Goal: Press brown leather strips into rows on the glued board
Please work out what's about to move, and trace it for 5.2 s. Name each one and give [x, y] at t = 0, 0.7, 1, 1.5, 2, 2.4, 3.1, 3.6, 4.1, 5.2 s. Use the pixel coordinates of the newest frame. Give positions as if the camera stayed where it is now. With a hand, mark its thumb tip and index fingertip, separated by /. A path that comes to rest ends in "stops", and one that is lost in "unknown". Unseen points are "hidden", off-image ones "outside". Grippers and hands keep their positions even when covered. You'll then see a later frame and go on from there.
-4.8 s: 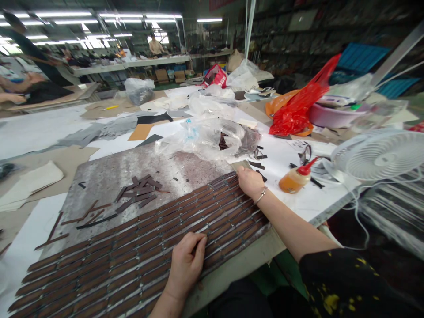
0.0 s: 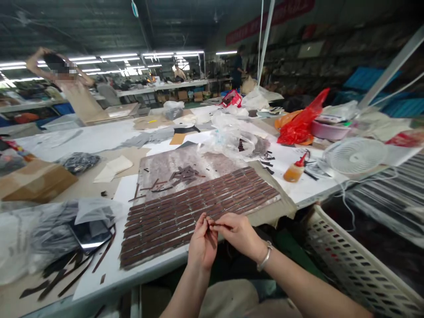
small bunch of brown leather strips: [210, 223] [224, 211] [225, 204] [227, 203] [226, 203] [229, 205] stops
short brown leather strip: hidden hidden hidden [231, 197] [251, 174] [244, 167] stops
left hand: [207, 222]/[203, 215] [222, 206]/[218, 200] [223, 197]/[226, 196] [226, 193]/[225, 193] [222, 197]/[224, 198] [224, 200]/[227, 200] stops
right hand: [215, 228]/[211, 229] [232, 205]/[232, 207] [233, 199]/[236, 200] [236, 195]/[234, 198] [251, 172]/[253, 175] [241, 170]/[241, 173] stops

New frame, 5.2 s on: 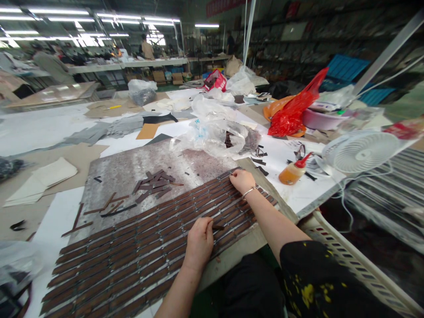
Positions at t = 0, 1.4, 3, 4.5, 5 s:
short brown leather strip: [234, 170] [223, 176] [222, 175] hidden [227, 174]
right hand: [232, 176]/[232, 178] [225, 179]/[226, 182] [223, 178]/[225, 181] unknown

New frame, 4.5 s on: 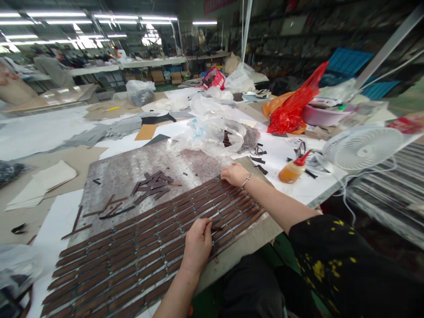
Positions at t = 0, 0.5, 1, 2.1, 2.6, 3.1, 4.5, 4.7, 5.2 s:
small bunch of brown leather strips: [217, 229] [217, 228] [211, 227] [204, 224] [204, 222] hidden hidden hidden hidden
short brown leather strip: hidden hidden hidden [207, 221] [210, 212] [220, 184] [220, 176] [217, 173] [221, 175]
left hand: [210, 224]/[213, 223] [209, 224]/[213, 222] [205, 221]/[208, 219] [201, 221]/[204, 218] [203, 222]/[204, 217] [204, 221]/[201, 211] [208, 222]/[210, 218] stops

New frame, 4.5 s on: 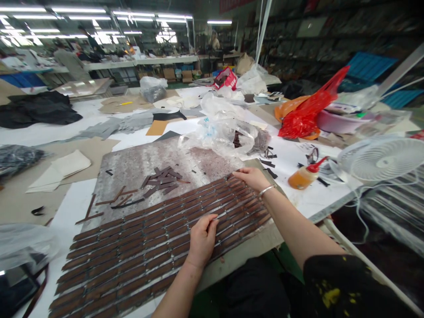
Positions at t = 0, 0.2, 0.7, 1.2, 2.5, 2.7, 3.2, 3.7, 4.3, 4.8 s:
left hand: [216, 221]/[218, 217] [216, 221]/[218, 218] [217, 222]/[219, 219] [217, 221]/[219, 219] [218, 222]/[220, 220] [218, 222]/[220, 220] [217, 222]/[219, 220] [217, 222]/[219, 220] [210, 218]/[213, 215] [204, 217]/[202, 206]
right hand: [232, 174]/[234, 179] [229, 170]/[230, 174] [231, 173]/[232, 176] [231, 173]/[233, 177] [232, 172]/[234, 176] [232, 173]/[234, 176] [235, 171]/[236, 173] [238, 171]/[239, 170] [240, 175]/[234, 172] [214, 223]/[210, 218]

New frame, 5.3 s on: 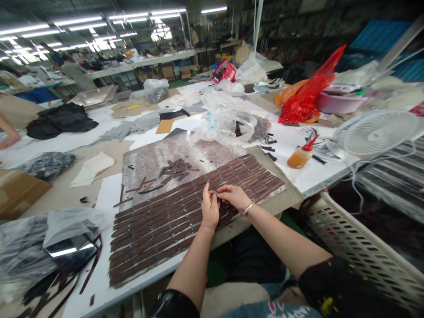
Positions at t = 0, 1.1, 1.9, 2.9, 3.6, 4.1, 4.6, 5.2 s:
short brown leather strip: [215, 193] [251, 153] [248, 153] stops
left hand: [215, 194]/[208, 183] [224, 196]/[225, 195] stops
right hand: [218, 195]/[218, 193] [251, 154]/[252, 158] [246, 153]/[247, 156] [246, 153]/[249, 153] [247, 153]/[247, 155] stops

